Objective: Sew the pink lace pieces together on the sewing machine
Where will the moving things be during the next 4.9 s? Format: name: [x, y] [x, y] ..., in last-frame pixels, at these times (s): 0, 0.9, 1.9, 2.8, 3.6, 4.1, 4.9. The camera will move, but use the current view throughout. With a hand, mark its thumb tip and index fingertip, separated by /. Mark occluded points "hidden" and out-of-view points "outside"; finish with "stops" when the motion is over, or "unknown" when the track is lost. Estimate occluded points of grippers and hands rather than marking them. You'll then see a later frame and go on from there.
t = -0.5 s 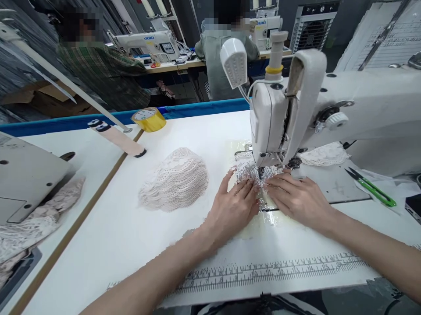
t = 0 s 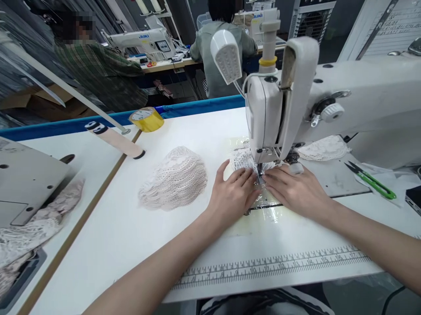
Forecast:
pink lace piece: [255, 166] [260, 212] [266, 215] [273, 225] [278, 227] [280, 219] [285, 220]
left hand: [261, 189]/[260, 176] [259, 197]/[253, 192] [254, 194]/[257, 197] [256, 195]/[255, 204] [262, 202]/[265, 206] [262, 199]/[261, 193] [267, 204]/[270, 194]
right hand: [268, 186]/[264, 177] [276, 206]/[268, 220] [271, 196]/[263, 184] [273, 202]/[262, 195] [282, 209]/[281, 214] [271, 189]/[267, 194] [269, 185]/[261, 172]

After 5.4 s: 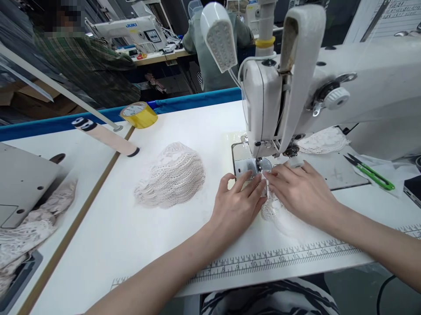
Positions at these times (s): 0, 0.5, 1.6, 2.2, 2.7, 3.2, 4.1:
pink lace piece: [276, 206] [272, 194] [269, 183] [272, 177] [270, 172] [269, 167] [271, 176]
left hand: [263, 194]/[269, 183] [263, 194]/[268, 181] [269, 192]/[265, 177] [262, 192]/[265, 179] [260, 174]/[264, 176] [256, 167]/[262, 173] [262, 195]/[266, 185]
right hand: [276, 181]/[269, 174] [272, 178]/[267, 166] [273, 173]/[266, 162] [271, 190]/[267, 177] [276, 179]/[268, 172] [276, 168]/[269, 168] [280, 183]/[266, 184]

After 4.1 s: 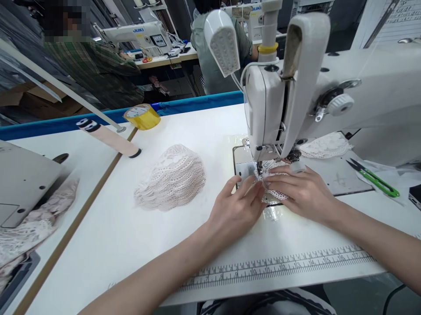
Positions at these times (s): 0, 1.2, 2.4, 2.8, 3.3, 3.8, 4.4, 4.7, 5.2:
pink lace piece: [272, 180] [268, 177] [269, 179] [268, 186] [257, 186] [250, 172] [254, 176] stops
left hand: [263, 199]/[267, 190] [261, 189]/[262, 183] [259, 184]/[260, 175] [256, 186]/[244, 187] [233, 175]/[244, 162] [257, 187]/[261, 179] [267, 198]/[266, 181] [267, 198]/[265, 182] [259, 193]/[262, 192]
right hand: [281, 188]/[267, 188] [270, 188]/[265, 182] [271, 183]/[265, 172] [298, 167]/[283, 172] [289, 181]/[270, 184] [280, 192]/[262, 193] [284, 188]/[267, 188] [279, 189]/[266, 186] [273, 183]/[263, 183]

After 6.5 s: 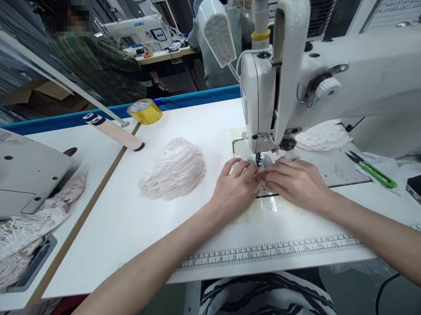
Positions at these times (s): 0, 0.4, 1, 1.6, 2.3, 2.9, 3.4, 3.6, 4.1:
pink lace piece: [253, 169] [250, 168] [248, 165] [248, 163] [245, 159] [246, 156] [233, 154] [244, 186] [173, 239]
left hand: [260, 182]/[264, 177] [257, 186]/[264, 177] [258, 181]/[262, 174] [257, 183]/[262, 176] [257, 182]/[261, 174] [258, 179]/[259, 170] [234, 170]/[238, 173] [235, 188]/[234, 196] [159, 243]/[157, 242]
right hand: [270, 177]/[268, 181] [274, 179]/[268, 185] [273, 175]/[266, 178] [276, 174]/[263, 174] [277, 172]/[263, 170] [276, 171]/[263, 166] [275, 173]/[262, 169] [255, 207]/[241, 174] [189, 218]/[200, 217]

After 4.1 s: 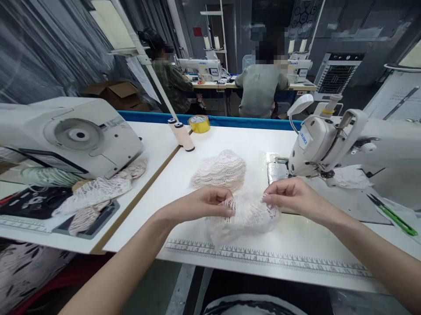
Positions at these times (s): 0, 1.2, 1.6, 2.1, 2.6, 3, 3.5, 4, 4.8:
pink lace piece: hidden hidden [329, 169] [333, 171] [318, 220] [292, 224] [286, 222] [295, 219] [296, 222]
left hand: [238, 214]/[228, 216] [200, 144]/[197, 143] [288, 196]/[284, 198] [292, 197]/[291, 198] [307, 215]/[304, 215] [305, 213]/[302, 204] [296, 204]/[286, 199] [294, 202]/[294, 201] [294, 202]/[294, 203]
right hand: [263, 201]/[261, 206] [293, 196]/[284, 198] [335, 174]/[335, 176] [344, 168]/[340, 173] [331, 219]/[326, 222] [317, 223]/[308, 200] [297, 205]/[299, 206] [306, 205]/[301, 198] [307, 207]/[302, 203]

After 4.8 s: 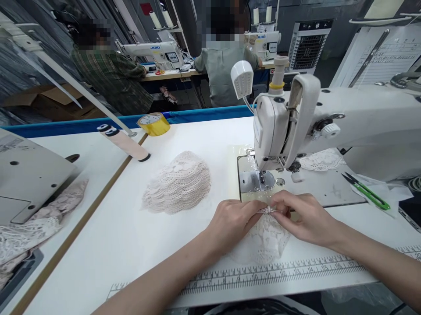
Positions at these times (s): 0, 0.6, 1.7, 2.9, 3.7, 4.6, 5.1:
pink lace piece: [265, 234] [266, 234] [271, 235] [273, 217] [271, 208] [266, 195] [266, 192]
left hand: [262, 210]/[264, 209] [267, 215]/[262, 213] [257, 219]/[275, 209] [267, 206]/[270, 199] [269, 204]/[269, 190] [267, 202]/[266, 189] [254, 210]/[257, 215]
right hand: [277, 213]/[270, 209] [279, 210]/[269, 209] [283, 235]/[283, 238] [276, 190]/[270, 188] [275, 190]/[269, 181] [278, 187]/[274, 182] [281, 197]/[279, 204]

